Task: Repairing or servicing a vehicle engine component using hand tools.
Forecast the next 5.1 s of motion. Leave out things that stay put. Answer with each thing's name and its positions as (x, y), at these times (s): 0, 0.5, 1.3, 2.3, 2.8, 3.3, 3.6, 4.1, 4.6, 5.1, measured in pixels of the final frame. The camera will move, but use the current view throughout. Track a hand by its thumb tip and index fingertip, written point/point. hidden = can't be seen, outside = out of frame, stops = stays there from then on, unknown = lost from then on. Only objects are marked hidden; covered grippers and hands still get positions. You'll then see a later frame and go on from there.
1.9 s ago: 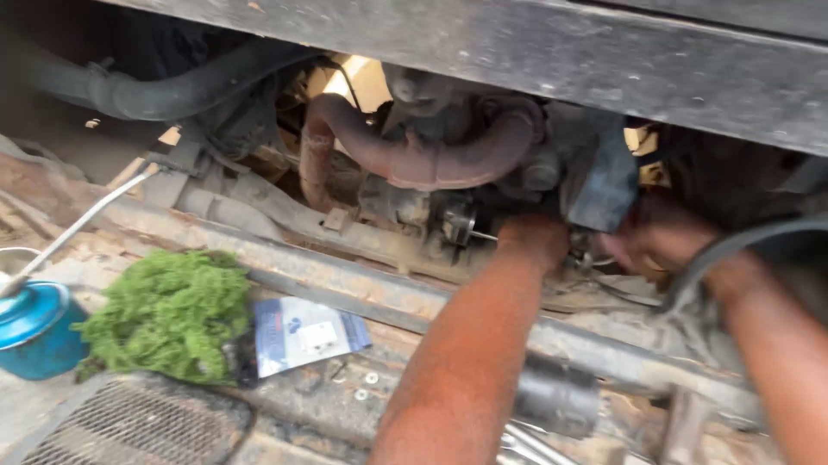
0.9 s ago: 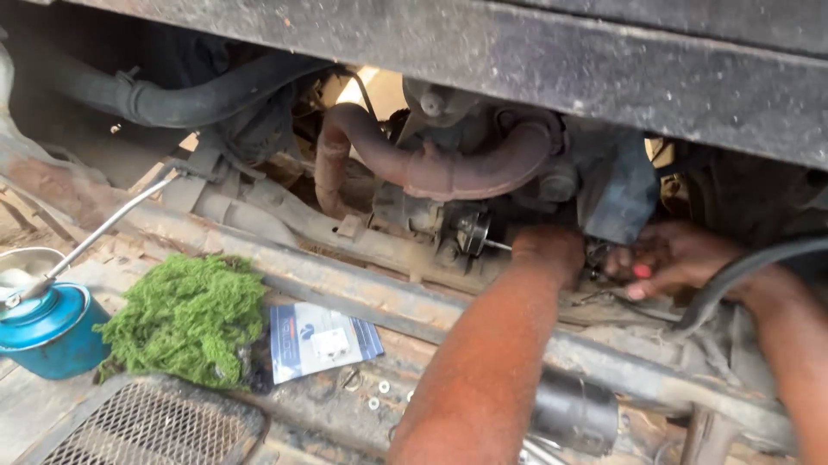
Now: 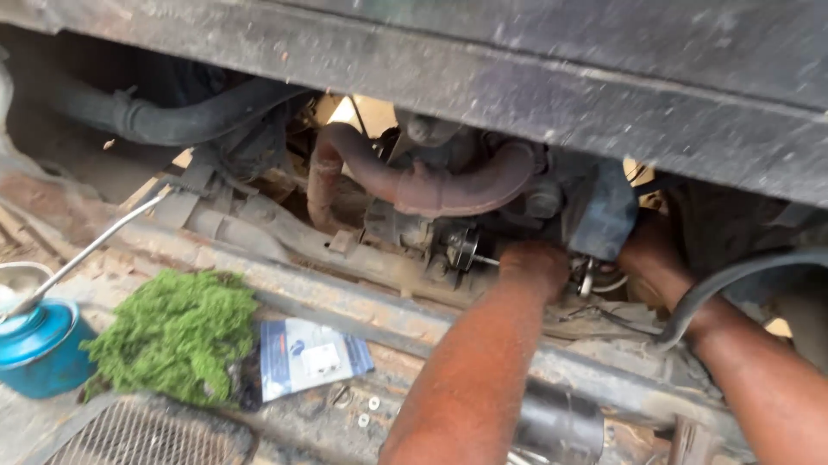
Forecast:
ratchet wrench with red-black handle and long extension: (587, 275) (588, 281) (586, 273) (593, 277) (582, 285) (600, 279) (603, 281) (610, 272) (600, 271) (604, 262)
left hand: (554, 276)/(552, 272) (558, 291)/(551, 276) (558, 272)/(554, 269) (562, 280)/(554, 276) (565, 300)/(551, 283) (562, 314)/(551, 279) (578, 300)/(569, 283) (592, 280)/(572, 266) (578, 278)/(569, 274) (577, 277)/(572, 269)
right hand: (601, 243)/(602, 234) (619, 261)/(613, 253) (617, 293)/(605, 274) (620, 264)/(609, 239) (602, 262)/(595, 245) (613, 264)/(600, 241) (612, 266)/(601, 244) (612, 271)/(607, 261) (623, 248)/(621, 240) (616, 224)/(644, 218)

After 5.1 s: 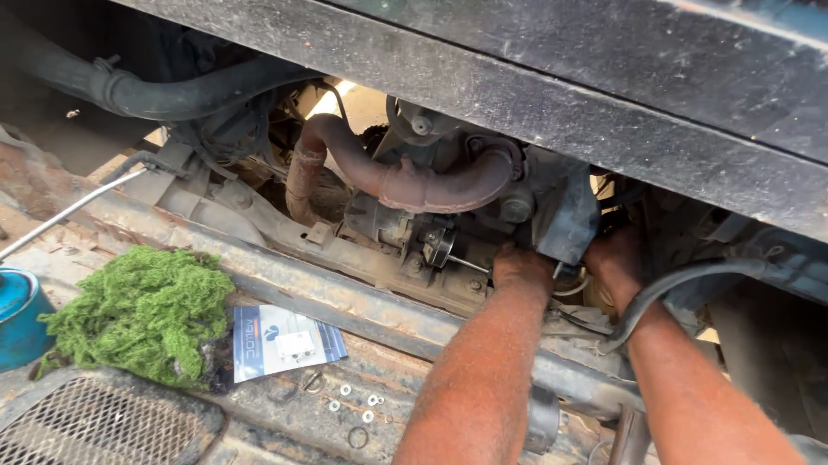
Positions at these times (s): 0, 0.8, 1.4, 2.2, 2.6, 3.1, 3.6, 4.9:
ratchet wrench with red-black handle and long extension: (559, 269) (556, 281) (559, 279) (556, 284) (561, 276) (560, 292) (556, 287) (577, 283)
left hand: (535, 280)/(531, 273) (547, 267)/(537, 262) (539, 273)/(535, 263) (554, 269)/(540, 259) (550, 272)/(541, 263) (556, 285)/(539, 278) (532, 279)/(526, 274) (534, 293)/(531, 269)
right hand: (572, 235)/(596, 232) (558, 245)/(568, 243) (552, 246)/(554, 235) (554, 247)/(563, 260) (560, 250)/(569, 225) (562, 273)/(561, 279) (547, 310)/(543, 297) (581, 296)/(581, 283)

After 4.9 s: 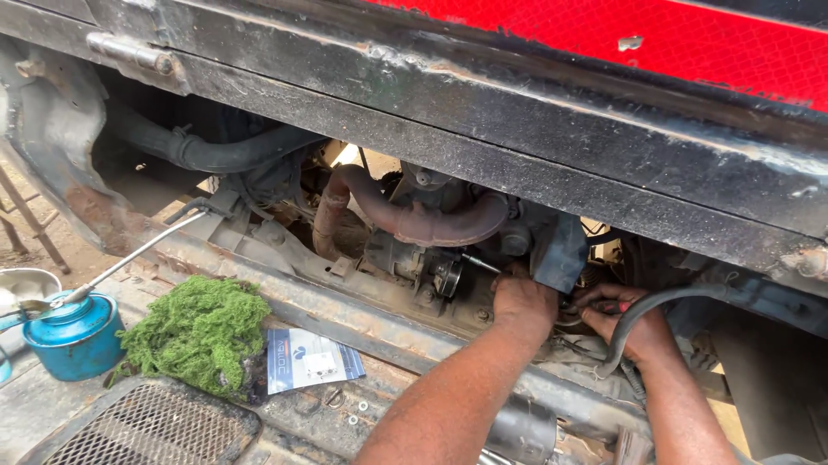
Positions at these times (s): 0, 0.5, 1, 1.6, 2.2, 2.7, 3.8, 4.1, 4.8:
ratchet wrench with red-black handle and long extension: (576, 302) (576, 304) (564, 309) (572, 289) (567, 297) (565, 295) (575, 296) (576, 298) (559, 302)
left hand: (537, 311)/(534, 291) (531, 316)/(528, 293) (534, 306)/(529, 281) (523, 266)/(528, 265) (522, 264)/(524, 268) (521, 267)/(517, 276) (526, 273)/(536, 267) (528, 272)/(536, 266) (510, 257)/(523, 249)
right hand: (581, 314)/(580, 302) (577, 316)/(578, 303) (562, 321)/(565, 291) (569, 291)/(568, 285) (574, 300)/(574, 288) (578, 288)/(572, 286) (602, 335)/(615, 343) (604, 310)/(613, 285) (578, 317)/(581, 300)

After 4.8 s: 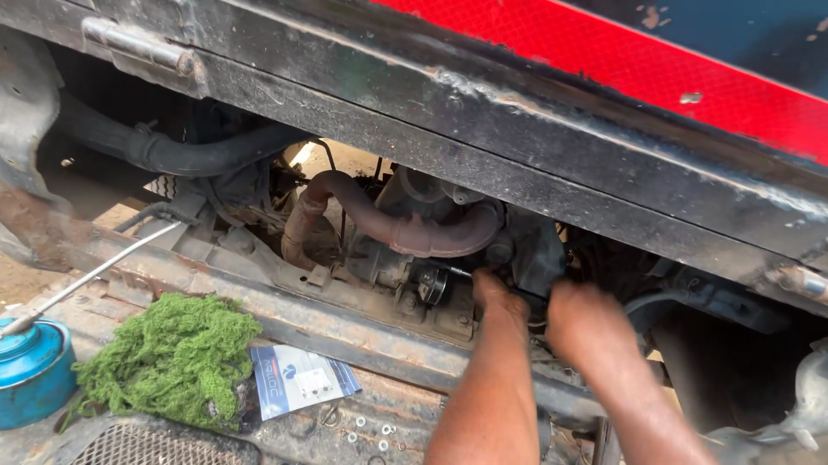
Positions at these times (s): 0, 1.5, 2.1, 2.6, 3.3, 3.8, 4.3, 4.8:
ratchet wrench with red-black handle and long extension: (541, 302) (546, 291) (544, 300) (555, 299) (565, 277) (561, 283) (561, 320) (561, 315)
left hand: (492, 260)/(503, 252) (499, 256)/(512, 245) (498, 257)/(514, 242) (509, 258)/(523, 248) (515, 243)/(529, 231) (520, 245)/(537, 234) (517, 272)/(537, 262) (518, 276)/(535, 272)
right hand: (564, 316)/(566, 301) (551, 216)/(572, 210) (572, 236)/(591, 234) (580, 210)/(618, 208) (599, 216)/(615, 207) (596, 229)/(608, 219) (628, 351)/(619, 337) (555, 308)/(554, 300)

